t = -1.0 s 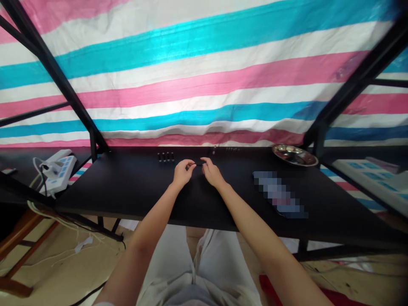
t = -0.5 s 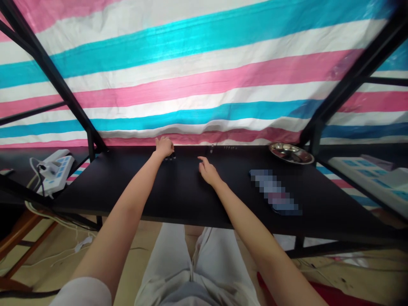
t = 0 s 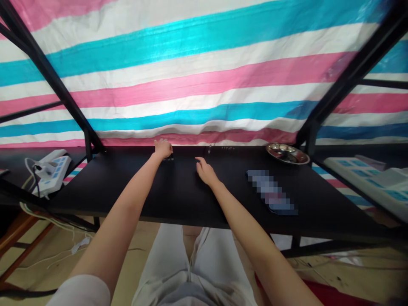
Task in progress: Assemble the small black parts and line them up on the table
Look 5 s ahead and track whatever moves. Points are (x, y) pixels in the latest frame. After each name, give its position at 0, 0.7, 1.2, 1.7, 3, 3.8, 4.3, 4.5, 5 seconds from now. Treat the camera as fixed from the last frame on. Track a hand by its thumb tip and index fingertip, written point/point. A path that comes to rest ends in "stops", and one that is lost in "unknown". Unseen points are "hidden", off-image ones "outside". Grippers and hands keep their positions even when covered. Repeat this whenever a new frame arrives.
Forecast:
small black part with silver tip: (208, 151) (208, 151) (208, 151) (208, 151) (203, 154) (196, 160) (196, 162) (195, 165) (195, 168)
left hand: (172, 152)/(172, 152) (175, 151)/(174, 151) (184, 144)/(186, 144) (199, 153)/(205, 143) (186, 160)/(184, 160) (186, 162)/(184, 162) (188, 163)/(186, 163) (191, 166)/(189, 165) (193, 169)/(191, 168)
right hand: (198, 164)/(195, 158) (199, 162)/(196, 158) (200, 162)/(196, 157) (208, 162)/(210, 156) (200, 157)/(202, 151) (205, 156)/(205, 158) (203, 159)/(203, 162) (201, 162)/(200, 165) (201, 164)/(196, 165)

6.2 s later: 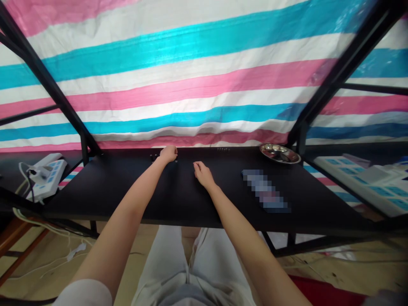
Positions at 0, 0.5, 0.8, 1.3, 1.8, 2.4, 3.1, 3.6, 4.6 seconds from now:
small black part with silver tip: (176, 157) (175, 158) (175, 158) (175, 158) (175, 158) (175, 158) (175, 158) (175, 157) (180, 168)
left hand: (176, 157)/(178, 155) (175, 156)/(175, 150) (187, 180)/(190, 176) (186, 184)/(189, 179) (186, 184)/(189, 179) (186, 185)/(189, 180) (168, 166)/(171, 163) (169, 168)/(172, 165) (175, 170)/(177, 167)
right hand: (195, 164)/(192, 164) (195, 167)/(192, 166) (192, 178)/(190, 176) (192, 183)/(189, 177) (192, 183)/(189, 177) (229, 175)/(236, 163) (184, 169)/(183, 164) (174, 160)/(175, 159) (186, 164)/(184, 173)

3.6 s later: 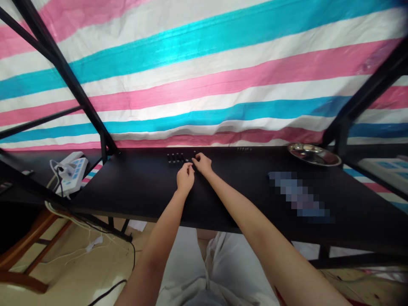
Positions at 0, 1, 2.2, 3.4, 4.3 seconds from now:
small black part with silver tip: (194, 156) (202, 168) (202, 171) (204, 165) (201, 171)
left hand: (191, 167)/(193, 164) (197, 170)/(199, 167) (196, 167)/(197, 178) (191, 163)/(192, 172) (201, 169)/(199, 173)
right hand: (193, 159)/(194, 158) (210, 164)/(207, 173) (206, 165)/(208, 175) unknown

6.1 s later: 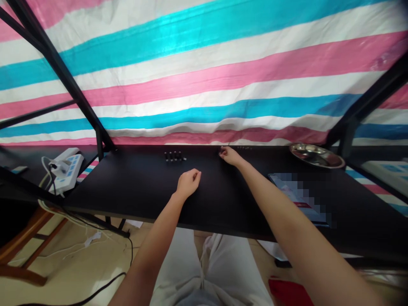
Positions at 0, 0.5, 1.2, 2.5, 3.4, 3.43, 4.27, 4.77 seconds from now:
small black part with silver tip: (184, 156) (184, 156) (189, 159) (202, 168) (199, 167) (199, 167) (200, 168) (197, 174)
left hand: (200, 174)/(200, 179) (183, 164)/(186, 168) (181, 164)/(184, 168) (200, 171)/(198, 167) (191, 164)/(192, 174) (191, 164)/(192, 174) (198, 170)/(196, 174) (196, 169)/(195, 171)
right hand: (220, 155)/(220, 149) (195, 162)/(194, 160) (191, 157)/(191, 158) (206, 164)/(206, 162) (204, 168)/(201, 161) (204, 169)/(201, 161) (203, 171)/(201, 168) (196, 179)/(198, 178)

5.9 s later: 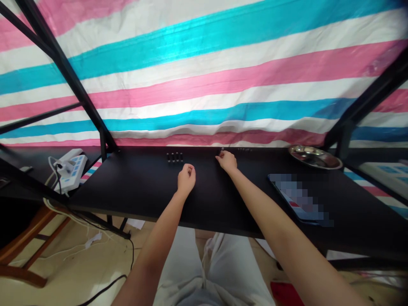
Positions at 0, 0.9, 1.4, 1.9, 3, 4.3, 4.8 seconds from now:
small black part with silver tip: (182, 156) (182, 156) (182, 156) (182, 156) (205, 171) stops
left hand: (194, 170)/(195, 170) (193, 170)/(194, 170) (192, 167)/(190, 158) (185, 163)/(180, 150) (203, 165)/(202, 168) (203, 167)/(202, 170) (202, 169)/(201, 168)
right hand: (217, 157)/(218, 157) (221, 159)/(221, 158) (219, 164)/(218, 159) (213, 169)/(209, 166) (212, 164)/(212, 173) (205, 172)/(205, 171) (204, 176)/(204, 175)

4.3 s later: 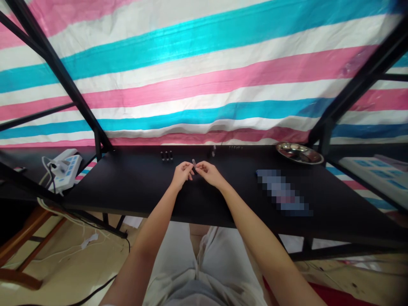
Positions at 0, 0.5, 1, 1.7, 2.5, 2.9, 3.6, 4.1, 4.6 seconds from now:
small black part with silver tip: (194, 165) (194, 168) (193, 168) (209, 155) (210, 156) (210, 156) (213, 155) stops
left hand: (194, 164)/(193, 167) (193, 165)/(192, 165) (191, 165)/(190, 163) (192, 167)/(192, 166) (192, 168)/(193, 167) (193, 168)/(193, 167) (193, 169)/(193, 168) (191, 168)/(192, 167) (180, 162)/(170, 150)
right hand: (196, 169)/(196, 168) (194, 173)/(195, 171) (194, 168)/(195, 167) (208, 156)/(209, 157) (209, 159)/(210, 160) (208, 158)/(209, 159) (212, 157)/(212, 158) (214, 159)/(217, 154) (216, 165)/(215, 159)

